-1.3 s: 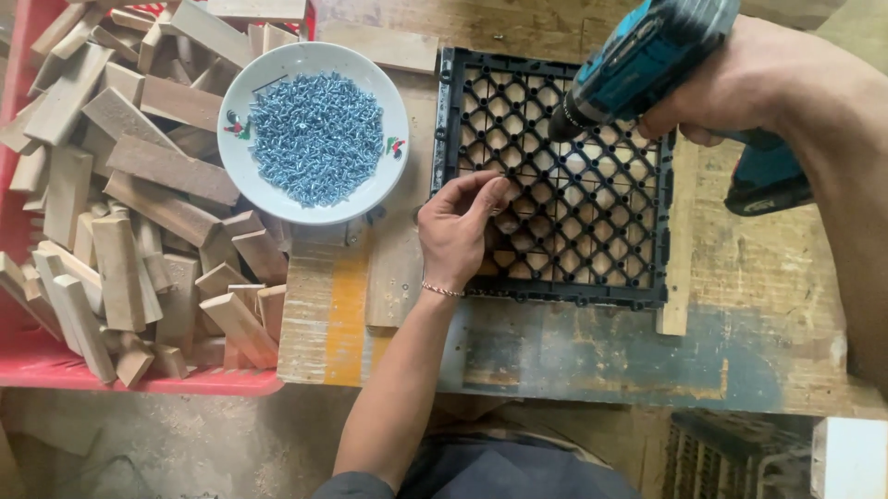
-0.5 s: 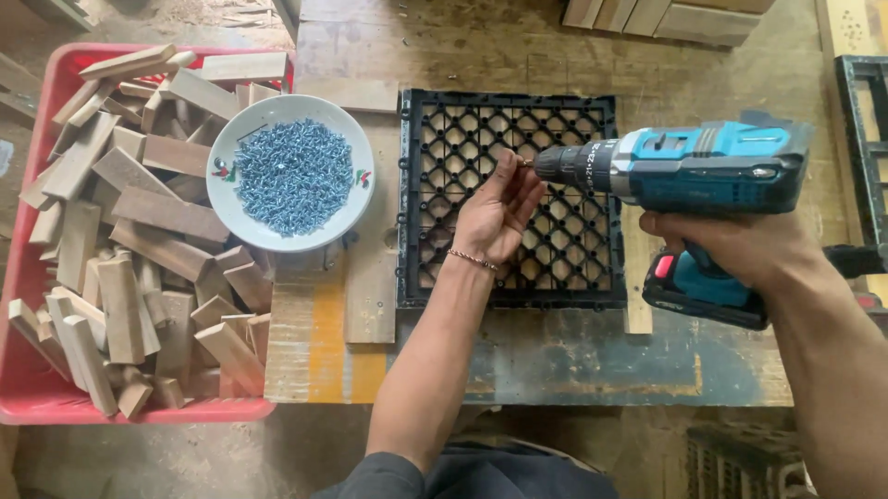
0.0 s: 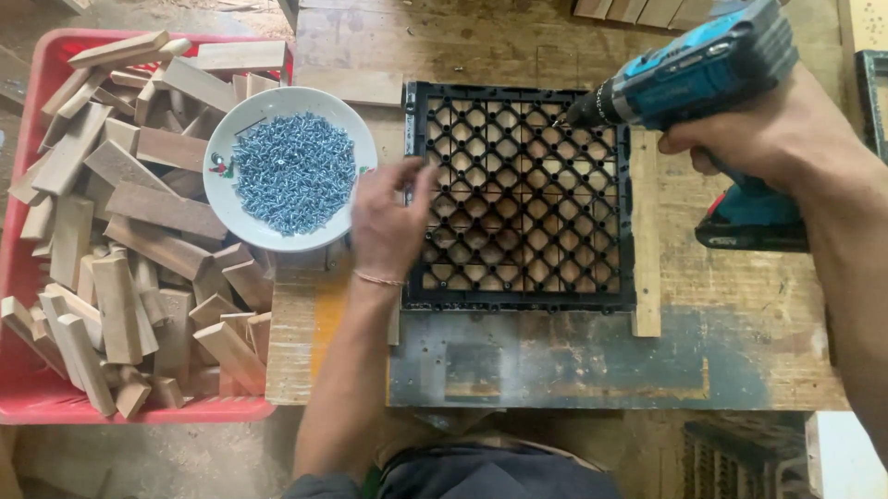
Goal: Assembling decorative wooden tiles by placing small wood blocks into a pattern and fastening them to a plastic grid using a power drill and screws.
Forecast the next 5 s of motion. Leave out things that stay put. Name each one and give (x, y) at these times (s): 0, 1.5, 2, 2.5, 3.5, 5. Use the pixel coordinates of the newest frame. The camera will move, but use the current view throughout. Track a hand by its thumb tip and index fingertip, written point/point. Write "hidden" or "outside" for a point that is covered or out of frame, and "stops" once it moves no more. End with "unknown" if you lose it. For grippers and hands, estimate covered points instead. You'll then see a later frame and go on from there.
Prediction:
blue and black cordless drill: (701, 90) (612, 75) (709, 241) (712, 275) (686, 140) (743, 302)
small silver screw: hidden hidden hidden (531, 188) (551, 178) hidden
left hand: (437, 174)/(428, 165) (321, 169)/(323, 173) (405, 167)/(405, 161) (514, 181)/(528, 187) (302, 185)/(282, 175) (551, 202)/(560, 206)
right hand: (668, 144)/(684, 138) (616, 127)/(617, 108) (643, 258)/(668, 251) (640, 289)/(655, 292) (654, 192)/(665, 181) (671, 310)/(685, 319)

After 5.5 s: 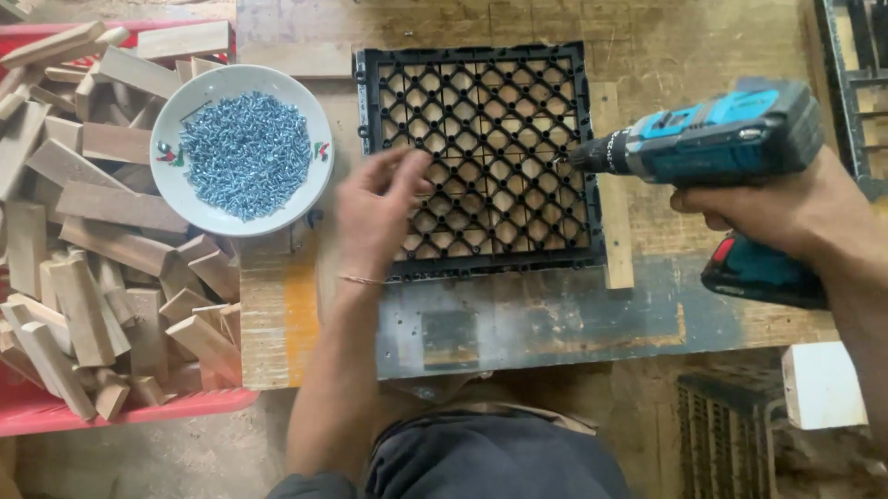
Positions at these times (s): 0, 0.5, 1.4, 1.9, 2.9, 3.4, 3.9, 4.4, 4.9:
blue and black cordless drill: (721, 150) (683, 118) (691, 167) (693, 266) (653, 149) (642, 151) (633, 147) (603, 128) (603, 211)
left hand: (423, 159)/(417, 149) (283, 181)/(252, 164) (244, 162)/(242, 154) (473, 188)/(488, 190) (276, 164)/(271, 156) (259, 170)/(251, 162) (265, 173)/(255, 167) (280, 186)/(253, 177) (255, 163)/(246, 160)
right hand: (679, 200)/(690, 195) (654, 179)/(673, 159) (648, 203)/(673, 121) (624, 291)/(646, 304) (615, 206)/(620, 159) (606, 207)/(613, 162) (606, 199)/(603, 129) (594, 179)/(590, 113) (605, 249)/(582, 179)

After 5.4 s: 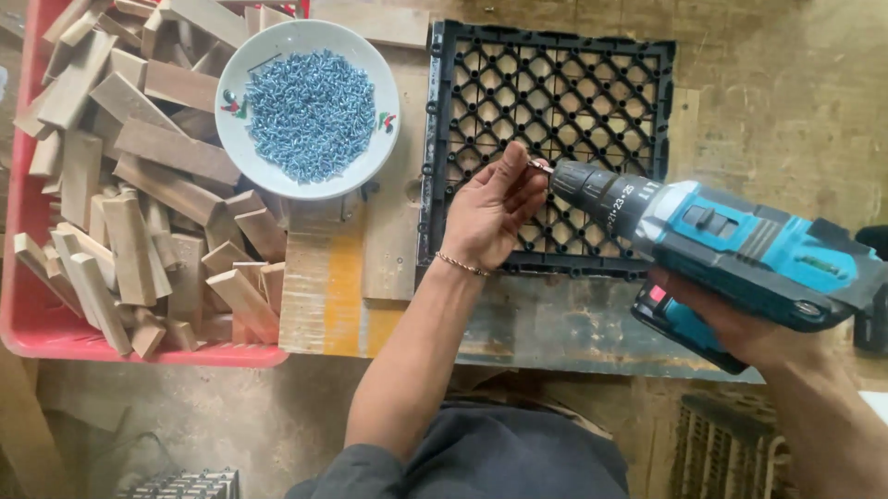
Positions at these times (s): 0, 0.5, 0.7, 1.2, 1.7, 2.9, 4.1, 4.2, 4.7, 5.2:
blue and black cordless drill: (735, 261) (734, 266) (736, 266) (702, 131) (634, 85) (761, 284) (723, 228) (721, 225) (685, 183) (648, 197)
small silver screw: hidden hidden hidden hidden hidden (560, 187) (536, 218) (537, 215) (534, 213) hidden
left hand: (515, 150)/(524, 158) (516, 147)/(530, 161) (528, 157)/(539, 169) (336, 120)/(313, 108) (352, 127)/(342, 125) (517, 182)/(525, 174) (539, 251)/(492, 138) stops
right hand: (662, 280)/(674, 240) (669, 287)/(690, 212) (699, 290)/(697, 196) (650, 191)/(669, 129) (633, 190)/(637, 146) (693, 300)/(720, 241) (673, 262)/(681, 197) (673, 259)/(682, 190) (663, 235)/(648, 151) (649, 236)/(616, 164)

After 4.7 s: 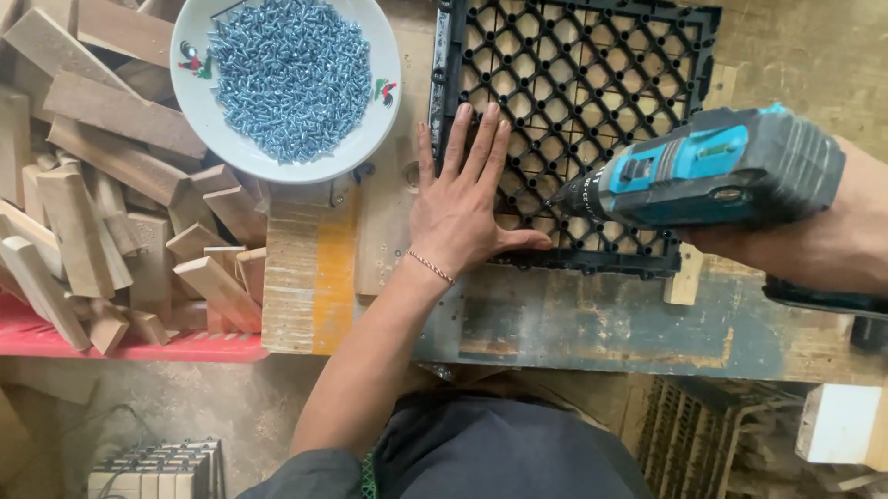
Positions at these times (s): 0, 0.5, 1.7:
blue and black cordless drill: (719, 180) (682, 198) (836, 241)
left hand: (552, 248)/(505, 118) (552, 250)/(505, 120) (492, 261)/(451, 176)
right hand: (689, 238)/(678, 141) (681, 242)/(647, 158) (789, 265)/(853, 212)

